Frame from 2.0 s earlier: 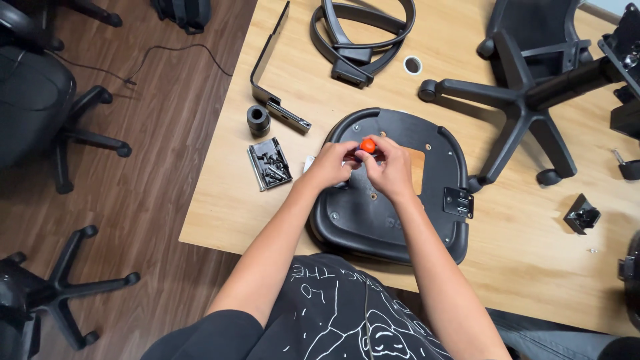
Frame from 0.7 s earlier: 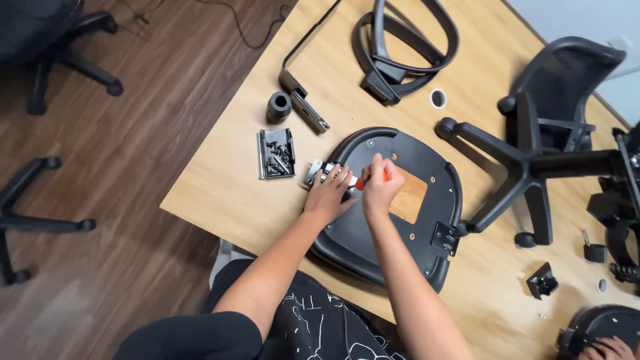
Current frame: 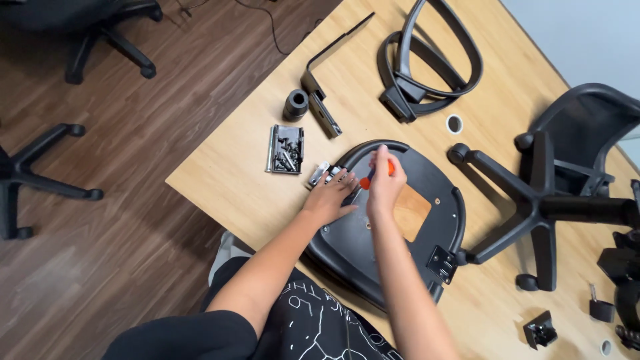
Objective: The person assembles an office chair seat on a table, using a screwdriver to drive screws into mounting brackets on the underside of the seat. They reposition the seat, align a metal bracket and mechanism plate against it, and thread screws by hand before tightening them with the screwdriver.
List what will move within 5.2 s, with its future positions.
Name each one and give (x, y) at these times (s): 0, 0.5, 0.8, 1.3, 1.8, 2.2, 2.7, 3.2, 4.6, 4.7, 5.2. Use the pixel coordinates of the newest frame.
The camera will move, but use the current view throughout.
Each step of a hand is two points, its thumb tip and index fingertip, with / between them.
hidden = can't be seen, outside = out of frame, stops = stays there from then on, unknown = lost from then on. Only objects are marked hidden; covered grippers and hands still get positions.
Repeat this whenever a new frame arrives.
orange and blue screwdriver: (376, 176) (352, 183) (360, 177) (355, 176) (374, 178) (363, 182) (364, 177) (360, 179) (369, 179) (367, 179) (374, 182)
left hand: (355, 208)/(353, 180) (354, 209)/(352, 188) (354, 210)/(347, 187) (352, 207)/(348, 186) (353, 206)/(351, 182) (351, 205)/(351, 186) (355, 205)/(354, 183) (355, 207)/(353, 186) (364, 197)/(370, 182) (368, 195)/(378, 179) (373, 195)/(381, 177)
right hand: (383, 148)/(371, 157) (338, 182)/(347, 191) (353, 155)/(348, 164) (342, 173)/(349, 181) (370, 154)/(373, 166) (351, 170)/(354, 186) (355, 174)/(359, 186) (351, 174)/(368, 187) (370, 182)/(375, 173) (369, 184)/(372, 171) (373, 187)/(382, 176)

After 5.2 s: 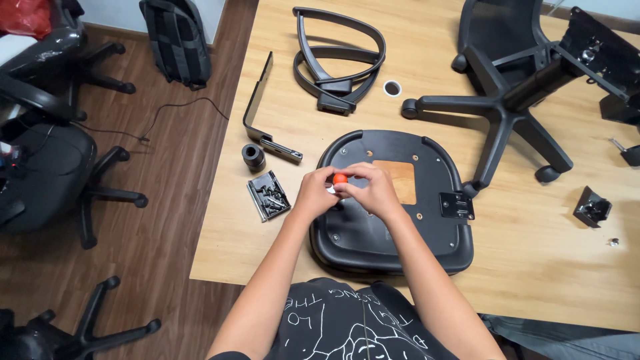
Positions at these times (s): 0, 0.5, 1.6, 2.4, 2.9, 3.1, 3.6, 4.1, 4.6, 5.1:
left hand: (347, 192)/(343, 173) (346, 185)/(345, 162) stops

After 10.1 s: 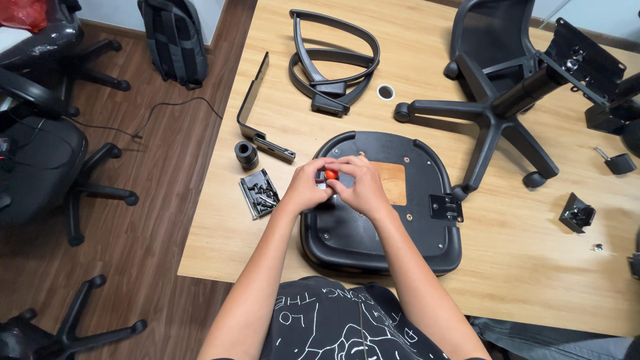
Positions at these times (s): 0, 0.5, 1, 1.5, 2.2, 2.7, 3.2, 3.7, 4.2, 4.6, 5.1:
orange and blue screwdriver: (331, 176) (331, 177) (340, 177) (347, 184) (384, 181) (364, 185) (355, 187) (356, 184) (321, 190) (315, 191) (308, 192)
small black screw: hidden hidden hidden hidden (307, 174) (278, 179) hidden hidden hidden hidden hidden
left hand: (333, 186)/(336, 162) (333, 186)/(336, 166) (332, 197)/(330, 177) (333, 204)/(332, 195) (302, 175)/(306, 169) (268, 180)/(270, 173) (264, 203)/(258, 199) (287, 190)/(285, 184) (308, 208)/(318, 196) (312, 206)/(317, 199) (313, 205)/(316, 202)
right hand: (332, 183)/(328, 167) (329, 183)/(328, 168) (331, 186)/(338, 168) (343, 187)/(354, 172) (408, 179)/(399, 182) (386, 180)/(377, 185) (376, 180)/(370, 184) (370, 177)/(372, 172) (318, 192)/(324, 176) (311, 194)/(317, 179) (304, 198)/(308, 182)

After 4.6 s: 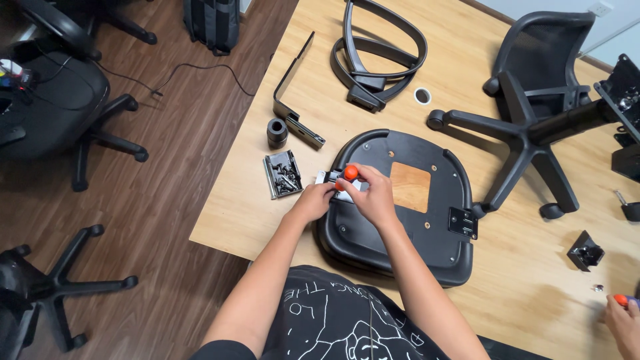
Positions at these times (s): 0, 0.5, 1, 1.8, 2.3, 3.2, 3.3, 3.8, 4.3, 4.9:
left hand: (332, 193)/(337, 187) (332, 192)/(335, 190) (332, 193)/(333, 190) (327, 195)/(335, 189) (343, 179)/(351, 162) (341, 172)/(348, 165) (341, 172)/(349, 165) (326, 189)/(335, 174) (335, 200)/(334, 197) (339, 200)/(333, 197)
right hand: (341, 180)/(350, 167) (333, 183)/(340, 168) (325, 187)/(340, 176) (325, 180)/(346, 176) (332, 187)/(344, 173) (338, 181)/(345, 172) (337, 181)/(345, 172) (334, 181)/(334, 180) (328, 187)/(332, 193) (331, 171)/(335, 172)

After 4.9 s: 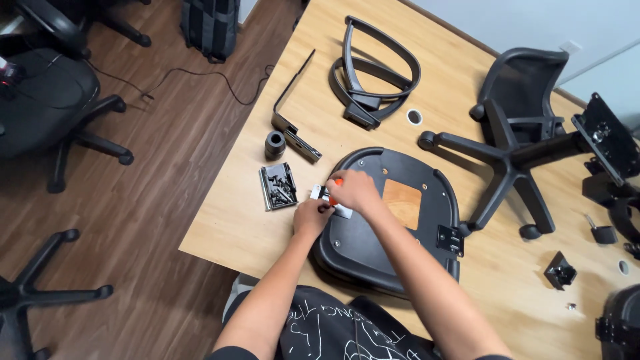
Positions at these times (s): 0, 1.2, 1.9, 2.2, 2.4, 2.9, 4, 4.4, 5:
orange and blue screwdriver: (335, 191) hidden hidden hidden hidden hidden (341, 195) (344, 194) (357, 182)
left hand: (333, 210)/(328, 207) (336, 211)/(322, 193) (336, 211)/(323, 193) (337, 212)/(324, 192) (337, 212)/(323, 192) (337, 211)/(324, 192) (339, 216)/(318, 189) (340, 218)/(320, 190) (339, 222)/(331, 192)
right hand: (331, 181)/(333, 182) (342, 201)/(348, 197) (342, 202)/(349, 197) (342, 203)/(351, 198) (344, 201)/(352, 198) (345, 201)/(351, 196) (325, 185)/(337, 200) (333, 180)/(339, 194) (359, 159)/(356, 175)

